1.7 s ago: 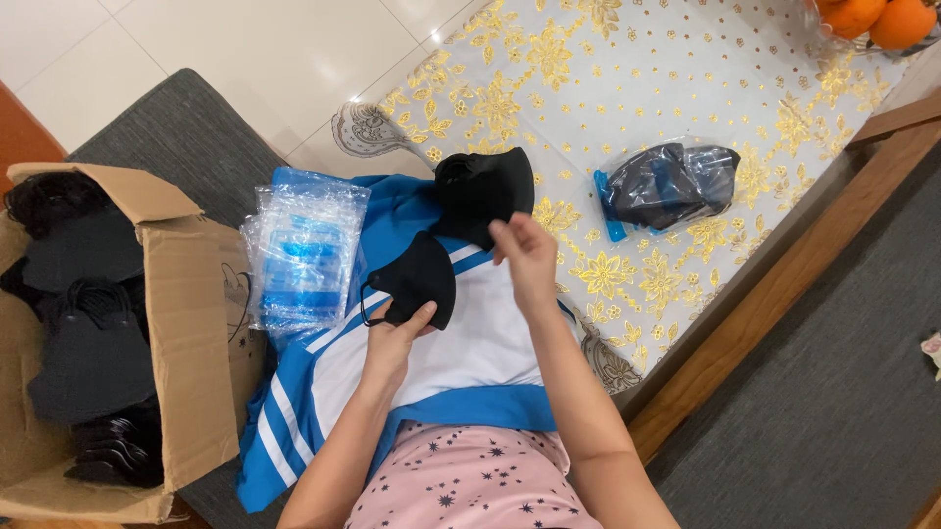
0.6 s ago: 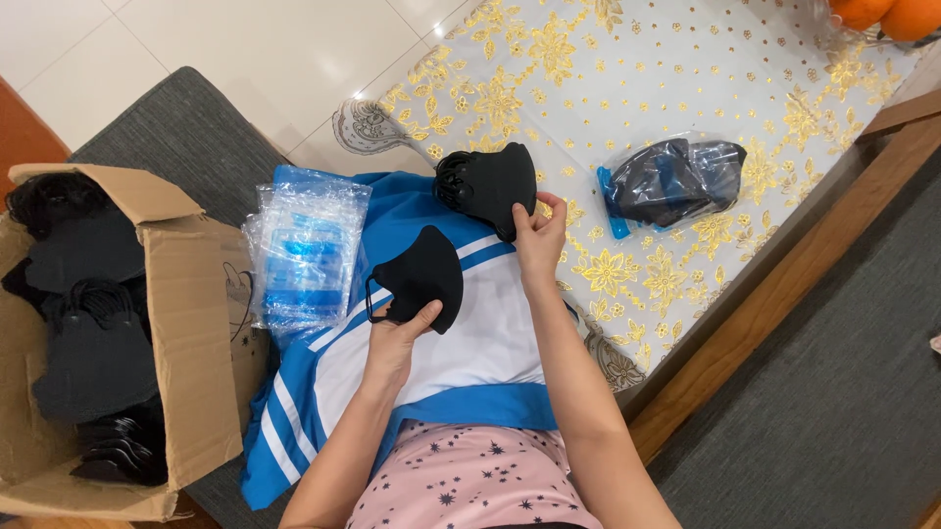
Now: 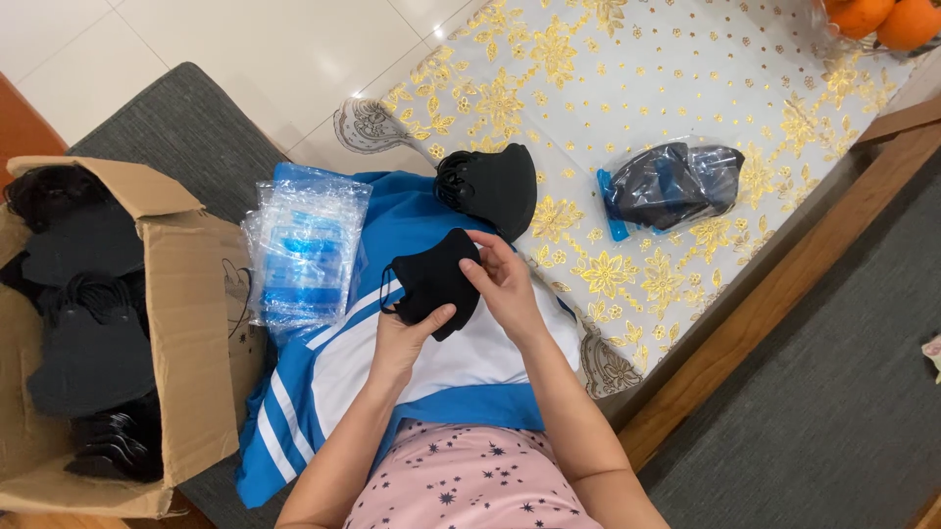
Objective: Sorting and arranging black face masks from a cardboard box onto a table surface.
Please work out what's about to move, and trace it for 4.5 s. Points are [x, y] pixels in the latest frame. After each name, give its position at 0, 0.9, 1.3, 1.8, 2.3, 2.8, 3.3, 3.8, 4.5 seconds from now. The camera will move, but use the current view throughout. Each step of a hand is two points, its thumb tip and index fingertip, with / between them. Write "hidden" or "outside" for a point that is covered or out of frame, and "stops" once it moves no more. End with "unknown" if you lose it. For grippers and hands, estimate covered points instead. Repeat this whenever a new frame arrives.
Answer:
black face mask: [432, 288] [424, 264] [402, 269] [409, 269] [411, 271] [413, 272] [414, 271] [422, 268] [493, 185]
black face mask: [437, 273] [413, 289] [491, 178] [493, 178] [489, 167] [494, 178] [495, 179] [495, 179] hidden
left hand: [458, 300]/[442, 291] [440, 294]/[432, 296] [420, 287]/[412, 284] [425, 292]/[419, 289] [426, 291]/[419, 290] [429, 293]/[421, 288] [430, 291]/[423, 288] [440, 289]/[433, 288] [434, 314]/[425, 286]
right hand: [463, 261]/[466, 233] [449, 281]/[437, 269] [511, 201]/[515, 194] [516, 198]/[529, 187] [507, 193]/[519, 178] [516, 200]/[532, 186] [517, 203]/[541, 190] [444, 276]/[445, 270] [522, 192]/[535, 185]

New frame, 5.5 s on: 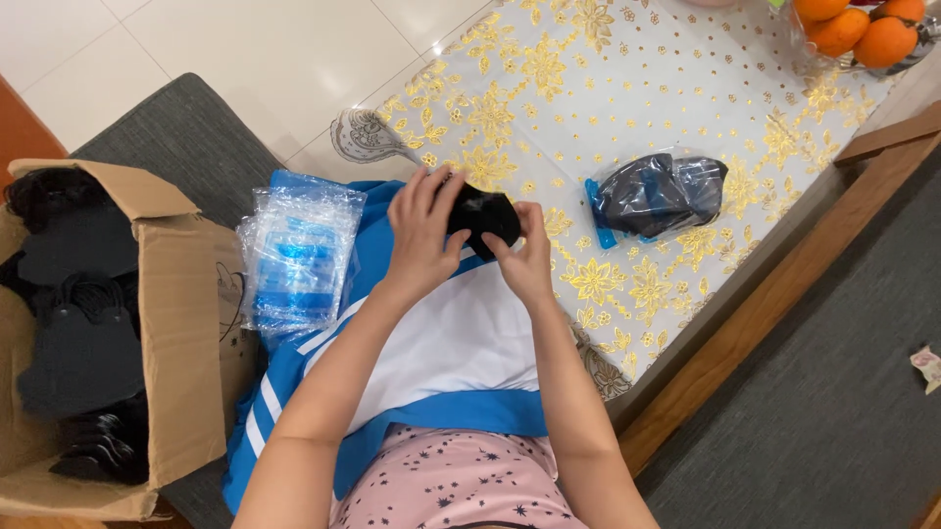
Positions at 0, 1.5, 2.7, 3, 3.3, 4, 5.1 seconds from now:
stack of black face masks: [479, 217] [519, 217] [449, 285] [454, 290] [452, 293] [590, 270] [544, 309]
clear plastic bag with blue strip: hidden hidden hidden [299, 248] [299, 251] [464, 273] [459, 270]
left hand: [467, 232]/[462, 173] [492, 228]/[534, 181] [423, 273]/[414, 264] [344, 268]/[311, 251] [330, 267]/[327, 262] [467, 313]/[490, 304] [485, 293]/[484, 293]
right hand: [485, 235]/[508, 214] [533, 241]/[544, 214] [440, 287]/[447, 276] [450, 291]/[459, 282] [449, 294]/[457, 282] [593, 270]/[606, 260] [550, 313]/[559, 289]

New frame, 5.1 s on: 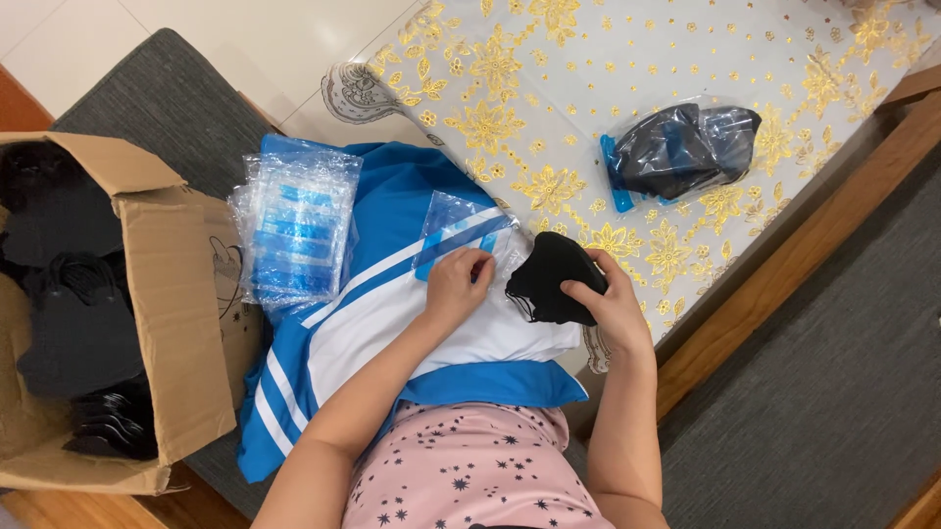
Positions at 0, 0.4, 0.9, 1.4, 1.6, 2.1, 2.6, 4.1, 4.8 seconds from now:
stack of black face masks: [556, 278] [527, 282] [533, 273] [513, 295] [524, 284] [504, 263] [488, 242] [580, 173] [643, 83]
clear plastic bag with blue strip: [465, 238] [461, 223] [487, 234] [466, 243] [465, 230] [468, 226] [483, 242] [581, 168] [641, 86]
pile of bagged black masks: [684, 150] [684, 150] [684, 150] [684, 150] [684, 150] [684, 150] [684, 150] [684, 150] [703, 139]
left hand: [494, 262]/[492, 262] [486, 257]/[486, 256] [521, 292]/[520, 289] [489, 274]/[487, 234] [489, 279]/[484, 246] [494, 278]/[488, 259] [517, 297]/[513, 276] [443, 268]/[449, 237] [438, 257]/[448, 235]
right hand: [562, 283]/[572, 256] [533, 286]/[542, 259] [519, 264]/[533, 244] [518, 292]/[529, 258] [535, 275]/[547, 247] [521, 285]/[539, 242] [522, 255]/[537, 241] [590, 185]/[618, 167] [615, 135]/[649, 84]

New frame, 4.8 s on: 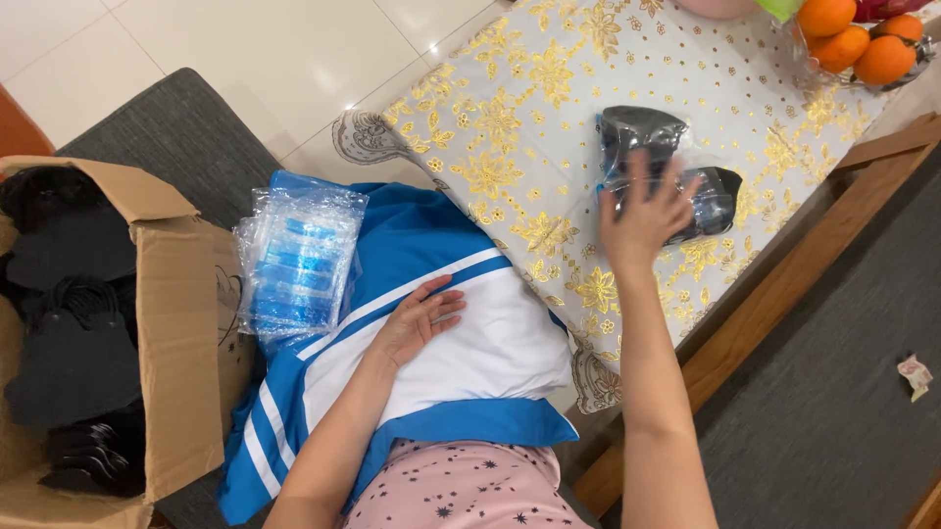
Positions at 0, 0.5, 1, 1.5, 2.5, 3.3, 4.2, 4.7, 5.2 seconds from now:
pile of bagged black masks: [688, 203] [707, 196] [723, 201] stops
bundle of black face masks: [73, 361] [73, 361] [73, 361] [84, 357] [77, 362] [480, 263] [524, 303] [513, 304] [509, 273]
left hand: [441, 298]/[450, 277] [440, 301]/[448, 283] [211, 381]/[200, 332] [80, 363]/[32, 347] [71, 378]/[37, 366] [471, 276]/[453, 252] [504, 311]/[535, 268] [496, 316]/[531, 275] [485, 309]/[456, 256]
right hand: [606, 192]/[637, 151] [621, 197]/[627, 175] [560, 254]/[579, 229] [549, 247]/[562, 224] [547, 240]/[559, 216] [482, 290]/[520, 245] [535, 317]/[540, 287] [526, 326]/[535, 282] [529, 299]/[549, 273]

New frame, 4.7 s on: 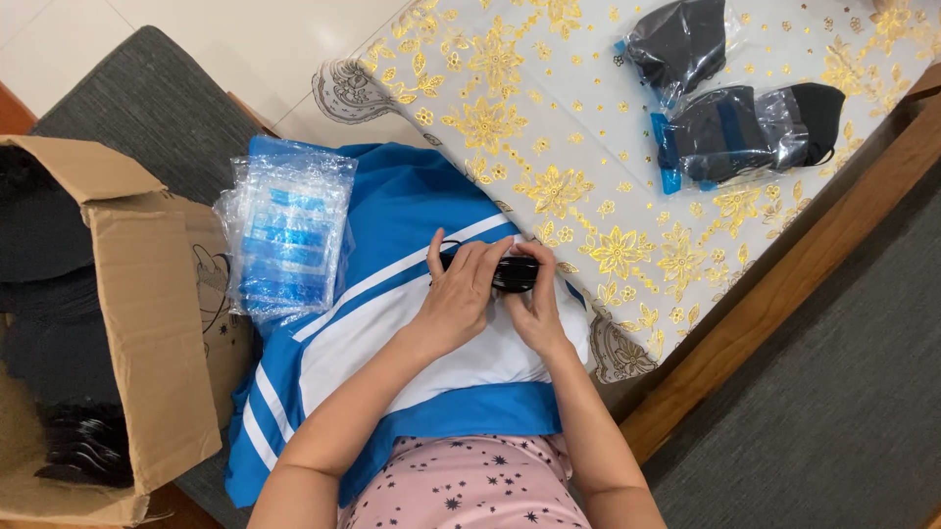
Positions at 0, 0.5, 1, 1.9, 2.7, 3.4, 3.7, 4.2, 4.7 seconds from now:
bundle of black face masks: [497, 270] [493, 236] [432, 268] [415, 264] [424, 267] [425, 269] [427, 274] [418, 278] [416, 269]
left hand: [476, 284]/[510, 238] [464, 277]/[425, 220] [454, 277]/[449, 269] [442, 273]/[434, 256] [449, 278]/[441, 261] [449, 283]/[444, 261] [450, 285]/[447, 263] [450, 285]/[441, 263] [445, 278]/[438, 263]
right hand: [513, 294]/[520, 245] [515, 264]/[537, 234] [467, 275]/[493, 229] [457, 282]/[451, 273] [559, 188]/[562, 184] [534, 206]/[545, 183] [498, 252]/[491, 235] [469, 284]/[467, 250] [459, 291]/[452, 278]

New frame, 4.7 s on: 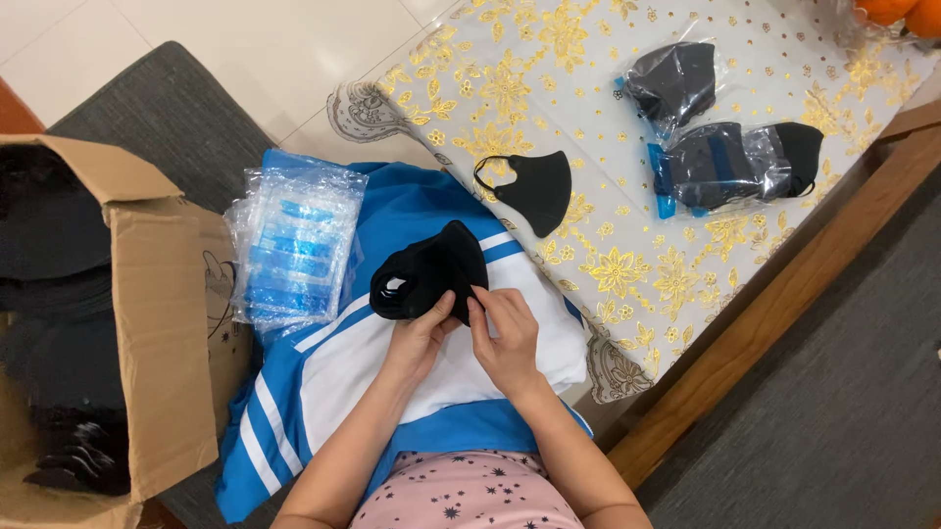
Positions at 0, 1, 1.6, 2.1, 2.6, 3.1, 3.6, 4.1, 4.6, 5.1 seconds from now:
bundle of black face masks: [431, 276] [428, 271] [430, 272] [443, 262] stops
black face mask: [457, 269] [537, 185] [535, 187] [535, 187] [535, 187] [535, 187] [535, 187] hidden hidden hidden
black face mask: hidden hidden hidden hidden hidden hidden [462, 263] [522, 195] [532, 188] [531, 190]
left hand: [456, 288]/[448, 274] [453, 285]/[445, 269] [454, 287]/[448, 270] [468, 279]/[455, 254] stops
right hand: [472, 299]/[466, 286] [558, 207]/[565, 202] [543, 215]/[545, 190] [541, 218]/[544, 191] [510, 258]/[503, 240] [481, 286]/[490, 258] [472, 286]/[472, 279] [542, 221]/[546, 219] [551, 211]/[559, 207] [551, 214]/[558, 205]

